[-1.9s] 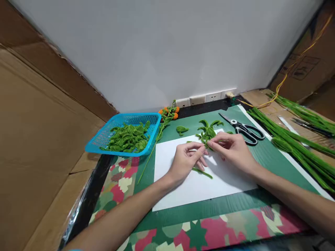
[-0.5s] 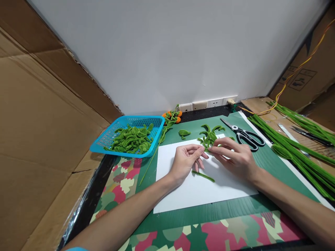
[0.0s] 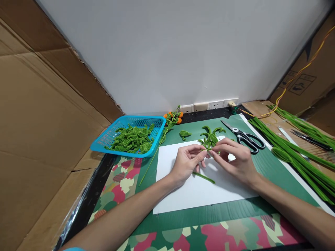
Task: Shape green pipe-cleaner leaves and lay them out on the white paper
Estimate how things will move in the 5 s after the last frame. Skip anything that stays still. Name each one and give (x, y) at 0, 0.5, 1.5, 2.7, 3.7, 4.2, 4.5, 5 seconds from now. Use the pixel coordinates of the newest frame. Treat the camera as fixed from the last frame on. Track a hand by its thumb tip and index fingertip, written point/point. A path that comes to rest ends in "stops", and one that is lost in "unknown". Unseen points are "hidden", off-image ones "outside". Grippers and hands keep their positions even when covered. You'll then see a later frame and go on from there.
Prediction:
left hand: (209, 152)/(208, 151) (208, 150)/(205, 150) (207, 156)/(210, 157) (211, 155)/(207, 156) (217, 156)/(208, 157) (208, 152)/(205, 154) (220, 158)/(211, 161) (203, 160)/(211, 163)
right hand: (214, 152)/(212, 155) (214, 154)/(209, 146) (211, 155)/(216, 159) (216, 156)/(211, 156) (216, 155)/(214, 161) (211, 152)/(209, 159) (215, 156)/(220, 165) (211, 151)/(223, 166)

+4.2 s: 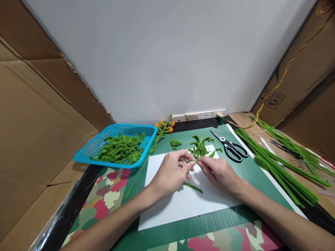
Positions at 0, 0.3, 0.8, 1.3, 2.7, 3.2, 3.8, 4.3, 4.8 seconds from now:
small green pipe-cleaner piece: (197, 162) (201, 167) (200, 168) (201, 166) (197, 164) (199, 164) (197, 165) (198, 167) (198, 164)
left hand: (197, 163)/(195, 165) (207, 170)/(200, 172) (192, 171)/(200, 174) (207, 170)/(200, 169) (197, 161)/(195, 166) (200, 167)/(197, 171) (199, 169)/(195, 175) (199, 170)/(196, 177) (199, 168)/(194, 174)
right hand: (199, 164)/(199, 170) (203, 167)/(208, 176) (199, 163)/(211, 177) (205, 167)/(211, 178) (200, 164)/(202, 172) (202, 163)/(203, 169) (202, 167)/(206, 177) stops

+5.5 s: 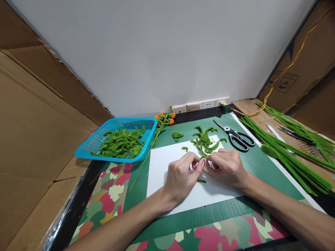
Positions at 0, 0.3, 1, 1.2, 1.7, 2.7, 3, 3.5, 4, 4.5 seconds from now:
small green pipe-cleaner piece: (203, 158) (203, 159) (201, 156) (202, 155) (199, 154) (196, 155) hidden hidden hidden hidden
small curved green pipe-cleaner piece: (223, 139) (223, 139) (223, 139) (223, 139) (223, 139) (219, 136) (201, 153) (198, 154) (198, 157) (197, 157)
left hand: (201, 162)/(198, 168) (200, 163)/(198, 170) (199, 159)/(196, 168) (201, 163)/(197, 166) (199, 160)/(198, 159) (196, 154)/(197, 148) (200, 157)/(200, 155) (199, 157)/(199, 159) (200, 159)/(198, 165) (200, 161)/(198, 167)
right hand: (206, 157)/(214, 171) (205, 160)/(214, 174) (204, 159)/(213, 172) (205, 157)/(208, 166) (205, 156)/(201, 155) (221, 135)/(218, 136) (206, 154)/(201, 153) (203, 157)/(199, 156) (202, 161)/(203, 165) (201, 162)/(195, 161)

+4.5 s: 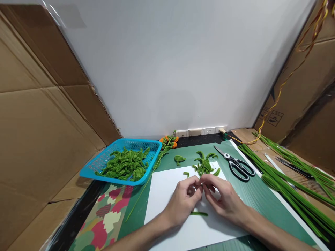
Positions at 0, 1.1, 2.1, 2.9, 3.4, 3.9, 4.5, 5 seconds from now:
small curved green pipe-cleaner piece: (202, 184) (194, 182) stops
long green pipe cleaner: hidden hidden hidden hidden hidden (250, 146) (209, 174) (204, 172)
left hand: (205, 188)/(202, 195) (195, 175)/(196, 183) (203, 183)/(202, 186) (200, 192)/(204, 190) (198, 185)/(203, 188) (199, 183)/(202, 188) (188, 167)/(187, 182) (183, 166)/(183, 179)
right hand: (206, 190)/(200, 187) (213, 169)/(208, 167) (205, 188)/(204, 192) (251, 154)/(253, 158) (255, 156)/(253, 159) (246, 149)/(240, 145) (216, 173)/(203, 170) (227, 161)/(221, 156)

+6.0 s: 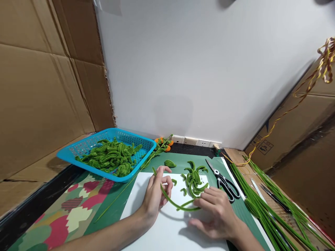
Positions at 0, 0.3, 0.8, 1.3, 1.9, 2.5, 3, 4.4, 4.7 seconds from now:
long green pipe cleaner: (177, 206) (176, 210) (174, 203) (177, 188) (174, 186) (178, 192) (178, 181) (185, 192) (182, 199)
left hand: (167, 165)/(170, 174) (162, 163)/(172, 167) (168, 168)/(189, 179) (163, 163)/(171, 173) (167, 166)/(176, 181) (171, 168)/(173, 180) (169, 167)/(172, 183) (196, 196)/(187, 201) (201, 219)/(197, 193)
right hand: (189, 218)/(196, 211) (188, 213)/(192, 219) (184, 216)/(188, 213) (202, 194)/(200, 194) (206, 192)/(205, 197) (203, 194)/(202, 197) (204, 197)/(199, 196) (208, 189)/(206, 190) (203, 199)/(201, 199)

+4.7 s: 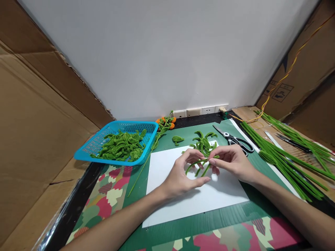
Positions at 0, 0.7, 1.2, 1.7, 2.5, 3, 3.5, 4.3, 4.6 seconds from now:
long green pipe cleaner: (189, 167) (186, 194) (187, 188) (192, 175) (192, 172) (193, 171) (196, 167) (201, 161) (200, 162)
left hand: (211, 178)/(204, 158) (200, 154)/(209, 178) (204, 162)/(199, 180) (202, 162)/(201, 175) (202, 163)/(199, 179) (202, 160)/(203, 172) (205, 166)/(201, 179) (197, 160)/(190, 174) (198, 158)/(193, 175)
right hand: (210, 163)/(209, 163) (207, 164)/(206, 165) (206, 162)/(206, 160) (206, 162)/(207, 160) (206, 159)/(209, 160) (204, 157)/(202, 169) (204, 158)/(210, 175) (210, 152)/(213, 168) (212, 152)/(215, 167)

